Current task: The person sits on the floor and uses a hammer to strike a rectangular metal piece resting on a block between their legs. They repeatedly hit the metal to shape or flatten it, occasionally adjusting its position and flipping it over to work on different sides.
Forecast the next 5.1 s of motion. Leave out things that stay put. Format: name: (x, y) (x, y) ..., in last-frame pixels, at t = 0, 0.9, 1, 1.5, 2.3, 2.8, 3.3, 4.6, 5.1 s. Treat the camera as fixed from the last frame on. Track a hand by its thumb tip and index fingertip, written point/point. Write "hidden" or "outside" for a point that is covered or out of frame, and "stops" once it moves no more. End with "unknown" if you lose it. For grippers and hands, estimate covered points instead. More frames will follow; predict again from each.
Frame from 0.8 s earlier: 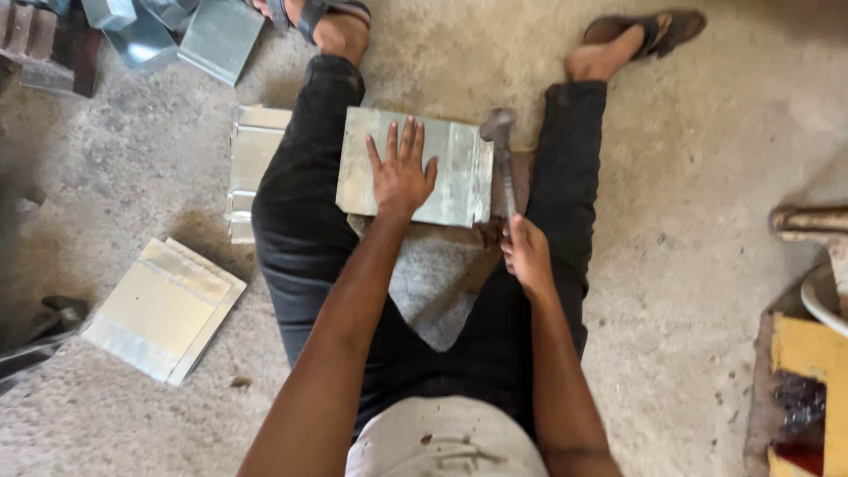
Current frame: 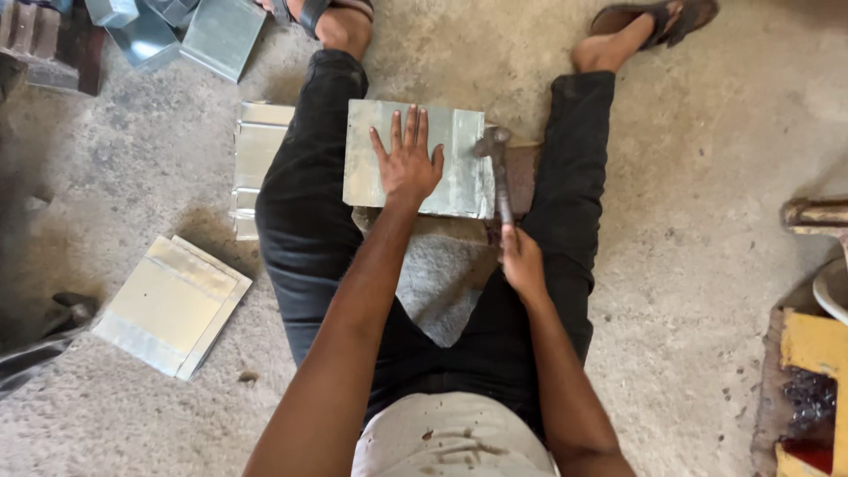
claw hammer: (502, 188) (493, 188) (495, 187) (504, 195) (530, 185) (534, 176) (516, 191) hidden (517, 179)
flat rectangular metal sheet: (417, 158) (404, 171) (406, 175) (385, 145) (139, 328) (146, 303) stops
left hand: (441, 146)/(422, 109) (416, 181)/(394, 146) (400, 174)/(368, 140) (311, 151)/(302, 143) (92, 402)/(91, 389) (161, 343)/(93, 365) (307, 234)/(285, 202) (336, 88)/(303, 56) (278, 176)/(254, 160)
right hand: (511, 226)/(503, 247) (492, 226)/(493, 244) (493, 227)/(495, 244) (501, 230)/(501, 249) (513, 224)/(525, 240) (518, 209)/(527, 226) (503, 226)/(512, 235) unknown

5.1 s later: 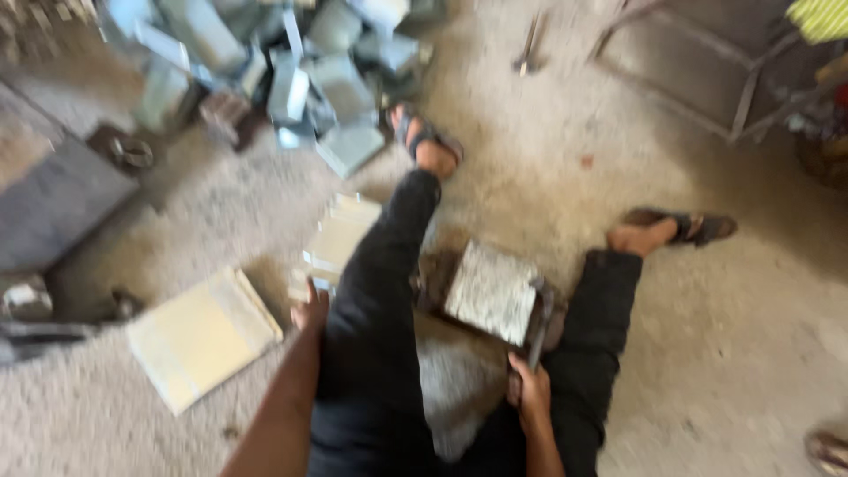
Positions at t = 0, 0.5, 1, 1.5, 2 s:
claw hammer: (541, 331) (500, 315) (509, 321) (507, 328) (531, 329)
ridged rectangular metal sheet: (338, 238) (310, 256) (323, 247) (437, 264) (484, 272)
left hand: (330, 290)/(315, 273) (301, 299)/(269, 292) (285, 265)/(281, 267) (447, 306)/(460, 290) (467, 284)/(458, 265)
right hand: (515, 355)/(521, 369) (480, 355)/(493, 363) (500, 357)/(504, 364) (509, 364)/(499, 369) (519, 360)/(516, 372)

